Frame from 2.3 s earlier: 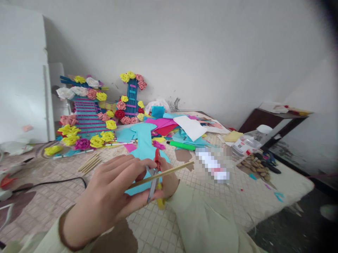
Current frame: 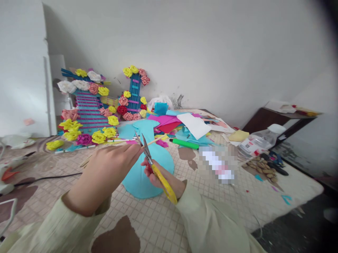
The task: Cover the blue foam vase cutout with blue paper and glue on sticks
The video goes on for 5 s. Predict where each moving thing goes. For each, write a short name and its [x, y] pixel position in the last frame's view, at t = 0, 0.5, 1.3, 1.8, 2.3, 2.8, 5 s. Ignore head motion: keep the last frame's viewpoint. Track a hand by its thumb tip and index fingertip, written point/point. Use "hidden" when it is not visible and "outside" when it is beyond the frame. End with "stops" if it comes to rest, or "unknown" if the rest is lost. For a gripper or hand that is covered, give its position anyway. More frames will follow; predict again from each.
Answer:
left hand: [132, 156]/[135, 158] [129, 156]/[135, 161] [138, 152]/[139, 156] [130, 154]/[137, 153] [139, 147]/[133, 151] [140, 151]/[135, 155] [134, 156]/[135, 159]
right hand: [149, 178]/[141, 168] [141, 186]/[143, 170] [143, 184]/[145, 169] [143, 178]/[140, 166] [145, 176]/[142, 164] [145, 176]/[140, 167] unknown

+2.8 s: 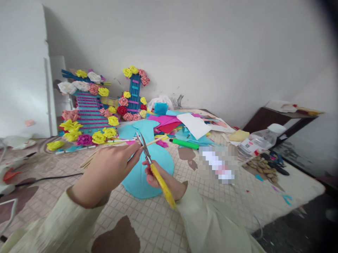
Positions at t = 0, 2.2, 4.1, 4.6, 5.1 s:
left hand: [139, 151]/[135, 155] [134, 156]/[135, 159] [136, 155]/[138, 157] stops

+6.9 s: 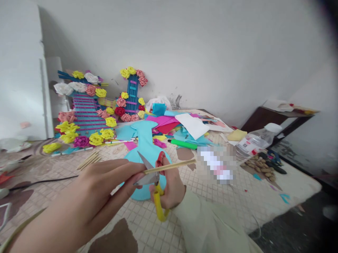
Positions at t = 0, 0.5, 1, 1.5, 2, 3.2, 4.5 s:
red and yellow handled scissors: [158, 181] [158, 182] [156, 181] [156, 181] [155, 181] [156, 189] [155, 171]
thin wooden stick: [160, 169] [163, 177] [159, 168] [158, 167] [157, 168] hidden [137, 138]
left hand: [138, 179]/[146, 179] [140, 187]/[137, 199] [136, 178]/[142, 187] [131, 182]/[148, 173] [136, 186]/[147, 185] unknown
right hand: [151, 189]/[153, 170] [147, 189]/[152, 176] [146, 189]/[150, 171] [147, 192]/[150, 170] [145, 190]/[149, 173] [142, 202]/[147, 183] [144, 190]/[151, 157]

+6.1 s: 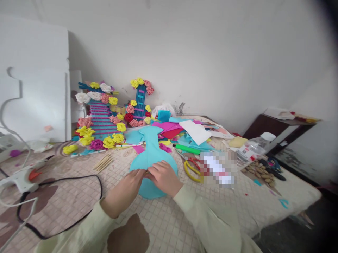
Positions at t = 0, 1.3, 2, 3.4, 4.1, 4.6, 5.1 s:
thin wooden stick: [146, 171] [139, 168] [139, 165] [139, 176] [141, 179] [112, 172] hidden
short wooden stick piece: hidden hidden hidden [147, 167] [144, 181] stops
left hand: [135, 181]/[147, 180] [127, 177]/[138, 173] [129, 175]/[138, 167] [140, 171]/[142, 169] [143, 173]/[144, 173] [125, 165]/[127, 164] [126, 167]/[128, 166]
right hand: [145, 174]/[149, 175] [139, 169]/[143, 172] [140, 166]/[143, 171] [147, 166]/[146, 168] [141, 173]/[145, 175] stops

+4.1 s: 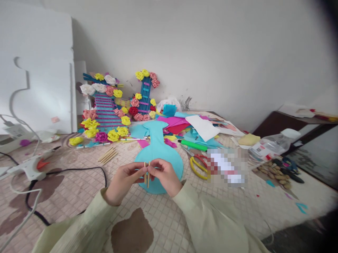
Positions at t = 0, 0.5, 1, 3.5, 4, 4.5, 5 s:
thin wooden stick: [145, 174] [116, 164] hidden [116, 161] stops
left hand: [148, 167]/[148, 167] [129, 159]/[131, 157] [130, 161]/[132, 159] unknown
right hand: [146, 167]/[150, 169] [149, 164]/[150, 167] [148, 166]/[150, 168] [184, 144]/[182, 144] [183, 144]/[182, 144] [184, 142]/[182, 146] [180, 144]/[180, 151]

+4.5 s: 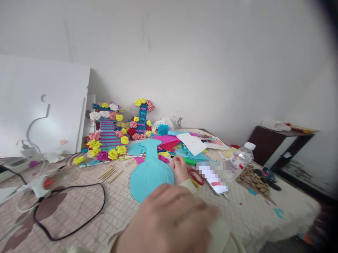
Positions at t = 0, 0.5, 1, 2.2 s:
left hand: [199, 228]/[214, 225] [139, 172]/[139, 169] [136, 170]/[135, 166] [139, 172]/[136, 170]
right hand: [174, 157]/[173, 160] [171, 158]/[171, 165] [166, 165]/[169, 158] [163, 165]/[165, 161]

